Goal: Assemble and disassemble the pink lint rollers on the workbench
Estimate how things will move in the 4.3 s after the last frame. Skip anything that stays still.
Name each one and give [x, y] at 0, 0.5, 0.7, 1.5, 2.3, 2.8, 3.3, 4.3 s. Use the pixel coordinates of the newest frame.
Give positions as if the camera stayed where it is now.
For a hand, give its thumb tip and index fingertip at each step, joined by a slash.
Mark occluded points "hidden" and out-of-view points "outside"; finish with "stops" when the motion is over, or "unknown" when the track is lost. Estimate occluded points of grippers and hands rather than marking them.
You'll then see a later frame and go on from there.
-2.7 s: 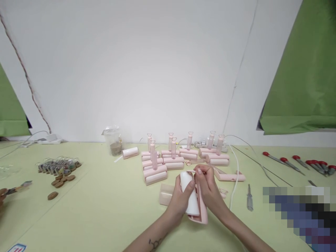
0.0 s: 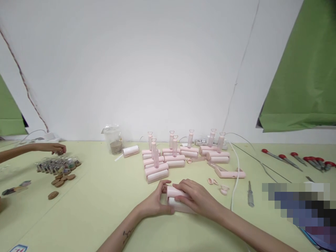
white lint roll: [178, 204] [183, 206] [183, 205] [194, 203] [197, 203] [197, 205] [185, 196] [189, 198]
pink roller housing: [177, 193] [183, 197] [183, 196] [193, 195] [195, 196] [191, 198] [185, 188] [191, 190]
clear roller cover: [180, 209] [184, 210] [183, 209] [196, 207] [198, 207] [199, 208] [186, 200] [189, 201]
translucent pink roller handle: [197, 160] [197, 160] [196, 159] [201, 182] [199, 182] [199, 184] [186, 176] [189, 174]
pink heart-shaped handle cap: [212, 181] [212, 181] [212, 181] [212, 181] [212, 181] [212, 181] [212, 181] [194, 162]
left hand: [173, 213]/[171, 183] [175, 212]/[172, 182] [174, 213]/[171, 184] [186, 209]/[185, 189] [190, 211]/[184, 194] [193, 213]/[181, 200] [177, 201]/[175, 182] [200, 171]/[193, 177]
right hand: [178, 197]/[174, 191] [186, 173]/[181, 172] [194, 158]/[193, 157] [204, 181]/[202, 173] [204, 184]/[201, 180] [199, 184]/[201, 182] [210, 159]/[212, 162] [191, 165]/[185, 159]

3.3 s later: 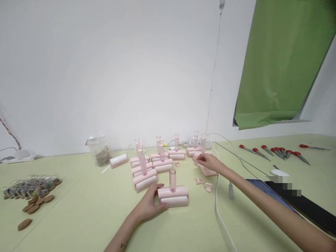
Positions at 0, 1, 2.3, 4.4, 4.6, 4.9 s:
white lint roll: [174, 201] [176, 202] [178, 203] [168, 176] stops
pink roller housing: [173, 193] [178, 194] [179, 195] [169, 169] stops
clear roller cover: [174, 204] [176, 205] [178, 208] [168, 179] stops
translucent pink roller handle: [173, 180] [174, 178] [175, 180] [167, 160] stops
pink heart-shaped handle cap: [200, 181] [177, 166] [173, 164] [167, 149] stops
white lint roll: [119, 160] [119, 160] [119, 160] [118, 161] [108, 161] [143, 190]
clear roller cover: [119, 164] [119, 164] [119, 164] [120, 163] [112, 164] [146, 194]
left hand: [165, 207]/[163, 187] [184, 174]/[178, 180] [173, 164]/[177, 178] [118, 163]/[114, 160] [109, 164]/[103, 162] [137, 182]/[140, 181]
right hand: [195, 160]/[196, 163] [174, 169]/[169, 163] [166, 171]/[157, 174] unknown

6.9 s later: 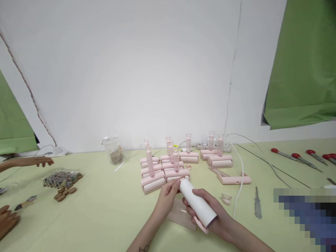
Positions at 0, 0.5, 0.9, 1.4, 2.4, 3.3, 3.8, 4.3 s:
white lint roll: [197, 202] [185, 187] [189, 190] [188, 186] [186, 182] [187, 191] [169, 189] [169, 188]
pink roller housing: [235, 180] [235, 180] [235, 180] [235, 180] [235, 180] [235, 180] [224, 177] [218, 171]
left hand: [179, 179]/[186, 178] [175, 180]/[174, 169] [188, 196]/[188, 181] [181, 192]/[176, 178] [181, 186]/[174, 177] [185, 207]/[181, 171] [171, 179]/[172, 179] [170, 177]/[171, 179]
right hand: [191, 189]/[185, 196] [197, 177]/[194, 182] [202, 179]/[202, 178] [200, 182]/[198, 175] [214, 177]/[215, 172] [191, 213]/[189, 174] [222, 178]/[216, 175] [214, 163]/[216, 166]

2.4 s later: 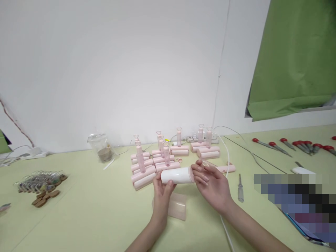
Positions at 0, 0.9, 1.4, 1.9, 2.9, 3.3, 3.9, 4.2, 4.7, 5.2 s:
white lint roll: [176, 176] [177, 185] [159, 184] [158, 183] [175, 193] [176, 214] [168, 244] [166, 244] [169, 200] [171, 207]
clear roller cover: [176, 207] [176, 207] [176, 207] [176, 207] [176, 207] [176, 207] [176, 207] [176, 207] [174, 206] [177, 215]
pink roller housing: [224, 169] [224, 169] [212, 168] [206, 163] [187, 202] [189, 219] [182, 250] [178, 243] [171, 188] [170, 196]
left hand: [171, 181]/[164, 172] [175, 202]/[172, 165] [162, 174]/[163, 174] [160, 172]/[162, 174] [185, 192]/[168, 170] [185, 223]/[176, 189] outside/[178, 246] outside/[175, 231] [168, 220]/[164, 190] [172, 223]/[160, 191]
right hand: [202, 169]/[204, 164] [180, 206]/[179, 168] [210, 169]/[205, 166] [203, 155]/[205, 158] [180, 172]/[179, 170] [193, 213]/[184, 206] outside/[181, 250] outside/[184, 244] [171, 192]/[171, 186] [162, 203]/[157, 195]

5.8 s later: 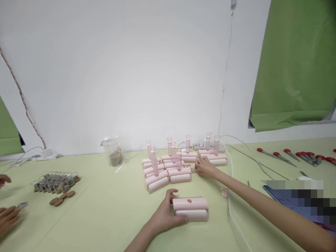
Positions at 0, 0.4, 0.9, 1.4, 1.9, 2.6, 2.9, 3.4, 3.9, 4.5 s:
white lint roll: [191, 213] [192, 214] [191, 215] [193, 215] [195, 220] [198, 220] [199, 220] stops
clear roller cover: [191, 218] [192, 218] [191, 219] [194, 219] [197, 223] [198, 224] [199, 224] [199, 226] stops
pink roller housing: [190, 204] [190, 204] [190, 204] [189, 207] [189, 214] [200, 210] stops
translucent pink roller handle: [197, 168] [192, 188] [191, 190] [191, 190] [191, 192] [193, 191] [193, 190] [193, 193] [195, 192] [196, 192]
pink heart-shaped handle cap: hidden hidden hidden hidden hidden [191, 164] [197, 165] [192, 175] [194, 175] [195, 176]
left hand: [185, 220]/[178, 193] [186, 219]/[182, 201] [187, 221]/[180, 195] [190, 222]/[178, 197] [197, 233]/[184, 203] [211, 193]/[198, 182] [207, 183]/[197, 192] [203, 191]/[196, 194] [205, 191]/[200, 191] [206, 198]/[202, 190]
right hand: [195, 170]/[195, 167] [192, 181]/[192, 179] [190, 189]/[191, 187] [188, 191]/[195, 190] [187, 191]/[193, 191] [186, 161]/[185, 158] [194, 169]/[192, 165] [188, 181]/[194, 178] [190, 181]/[199, 180] [188, 178]/[195, 187]

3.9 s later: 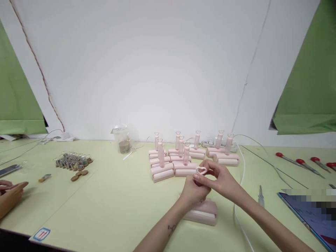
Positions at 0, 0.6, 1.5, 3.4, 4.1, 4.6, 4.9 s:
white lint roll: [201, 216] [199, 216] [205, 211] [203, 161] stops
clear roller cover: [200, 220] [199, 220] hidden [203, 164] stops
pink roller housing: [203, 207] [203, 207] [208, 207] [202, 158] stops
translucent pink roller handle: [200, 188] [201, 187] [202, 190] [204, 148] stops
pink heart-shaped handle cap: [201, 171] [202, 171] [203, 173] [205, 137] stops
pink lint roller with upright handle: [162, 172] [162, 172] [162, 172] [162, 172] [187, 197] [195, 209] [196, 208]
pink heart-shaped handle cap: [231, 192] [231, 192] [231, 192] hidden [203, 160] [194, 170] [194, 169]
left hand: [210, 187]/[205, 188] [211, 194]/[207, 187] unknown
right hand: [196, 176]/[206, 176] [195, 173]/[201, 183] [194, 183]/[186, 190] [222, 184]/[220, 181] [197, 161]/[196, 168] [190, 169]/[194, 179] [191, 168]/[197, 177]

